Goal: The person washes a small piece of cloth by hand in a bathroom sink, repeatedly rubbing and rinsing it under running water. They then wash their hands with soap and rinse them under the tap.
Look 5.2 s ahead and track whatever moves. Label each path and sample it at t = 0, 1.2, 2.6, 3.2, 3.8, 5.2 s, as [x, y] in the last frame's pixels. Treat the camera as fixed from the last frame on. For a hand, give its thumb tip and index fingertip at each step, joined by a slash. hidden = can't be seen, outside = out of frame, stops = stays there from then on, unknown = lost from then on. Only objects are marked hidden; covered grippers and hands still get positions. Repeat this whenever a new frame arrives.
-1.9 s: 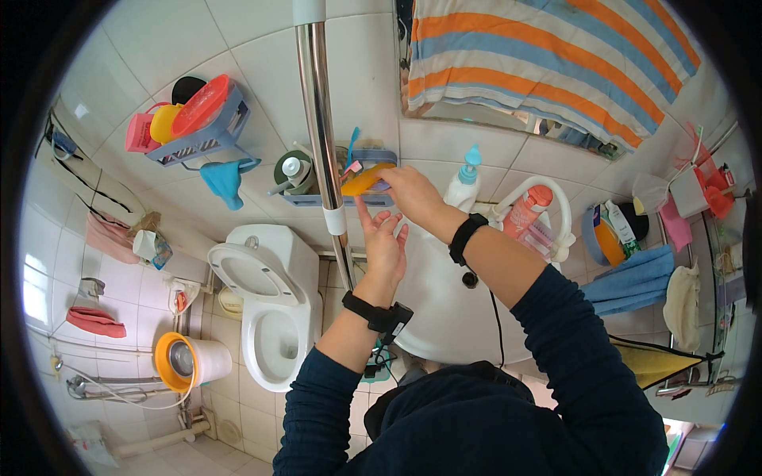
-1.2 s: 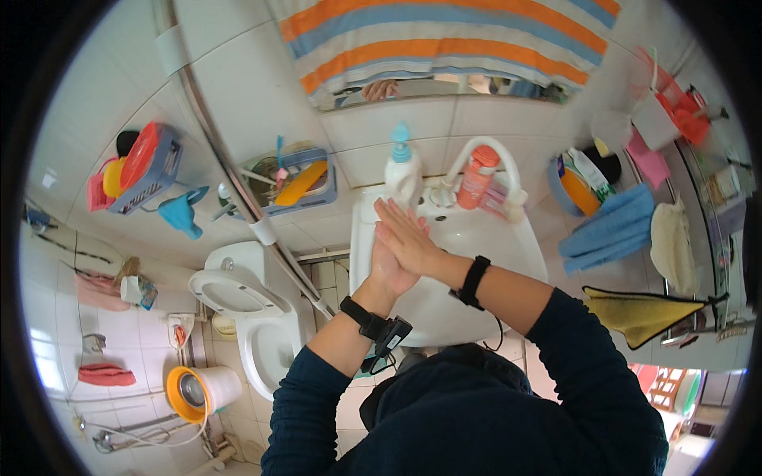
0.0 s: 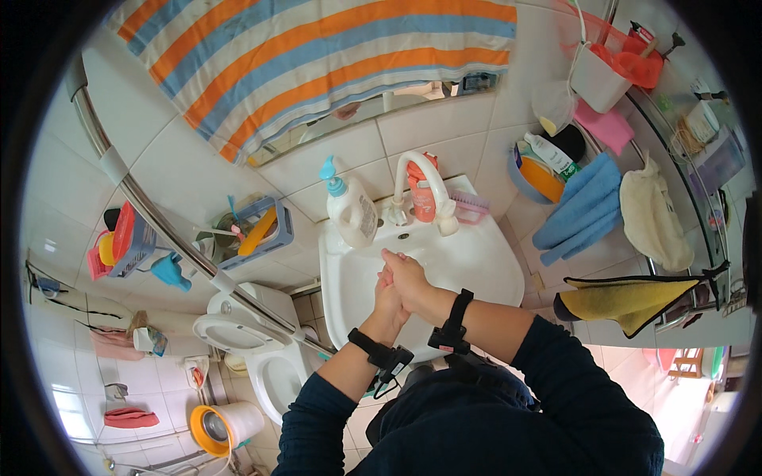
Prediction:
left hand: [393, 261]/[404, 252] [418, 270]/[421, 262] [425, 270]/[425, 247] [409, 260]/[422, 256] [387, 241]/[418, 243] [440, 285]/[443, 262]
right hand: [384, 252]/[383, 271] [390, 270]/[387, 277] [404, 259]/[403, 268] [407, 243]/[407, 254] [400, 256]/[392, 259] [421, 255]/[418, 263]

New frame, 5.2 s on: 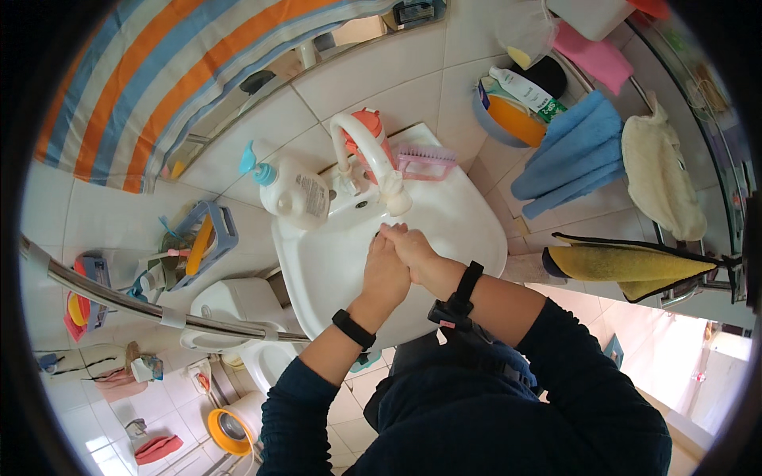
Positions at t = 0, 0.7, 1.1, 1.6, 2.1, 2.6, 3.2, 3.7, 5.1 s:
left hand: [409, 258]/[409, 230] [427, 268]/[428, 241] [419, 277]/[428, 268] [390, 224]/[392, 220] [381, 210]/[396, 211] [359, 184]/[359, 200] [352, 184]/[358, 202] [365, 191]/[377, 210] [378, 185]/[407, 183]
right hand: [382, 227]/[382, 234] [372, 272]/[380, 273] [383, 236]/[391, 256] [392, 217]/[398, 231] [367, 222]/[371, 231] [382, 222]/[382, 221] [380, 202]/[387, 223] [378, 191]/[401, 207] [396, 207]/[389, 192]

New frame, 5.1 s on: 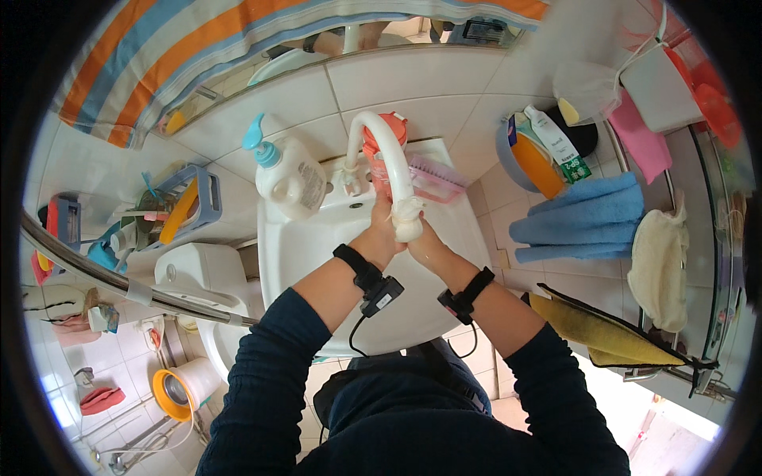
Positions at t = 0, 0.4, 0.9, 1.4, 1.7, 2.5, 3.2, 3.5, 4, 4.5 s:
left hand: [379, 190]/[409, 196] [370, 197]/[405, 200] [388, 193]/[402, 201] [413, 230]/[414, 231] [411, 239]/[416, 235] [423, 251]/[422, 245] [382, 207]/[409, 214] [399, 206]/[415, 217] [412, 203]/[407, 202] [406, 212]/[406, 204]
right hand: [395, 222]/[391, 202] [387, 242]/[390, 209] [405, 223]/[391, 205] [390, 225]/[379, 223] [407, 215]/[391, 217] [359, 230]/[367, 237] [369, 208]/[378, 216] [388, 213]/[381, 219] [392, 202]/[382, 212] [392, 214]/[380, 222]

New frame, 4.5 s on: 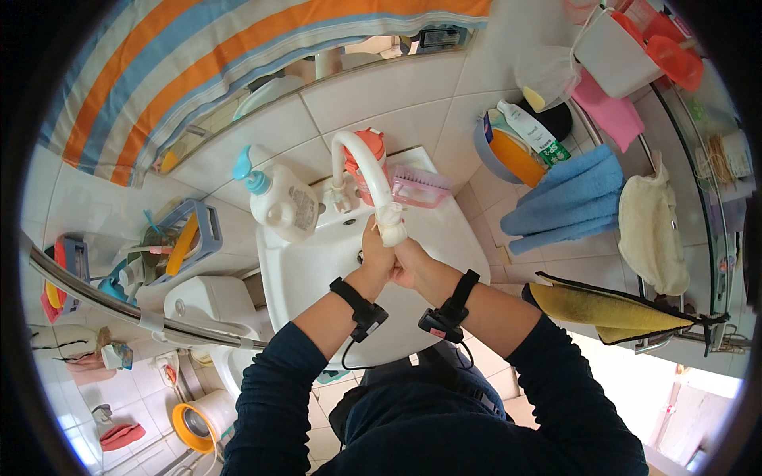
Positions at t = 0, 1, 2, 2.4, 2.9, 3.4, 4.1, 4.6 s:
left hand: [397, 221]/[396, 214] [377, 227]/[405, 221] [393, 215]/[398, 208] [384, 240]/[392, 239] [351, 226]/[339, 210] [375, 236]/[355, 218] [385, 297]/[392, 294] [363, 295]/[359, 289]
right hand: [383, 225]/[373, 234] [396, 210]/[377, 226] [395, 222]/[382, 226] [383, 226]/[374, 232] [387, 227]/[386, 226] [395, 226]/[387, 227] [353, 280]/[356, 290] [400, 279]/[399, 274]

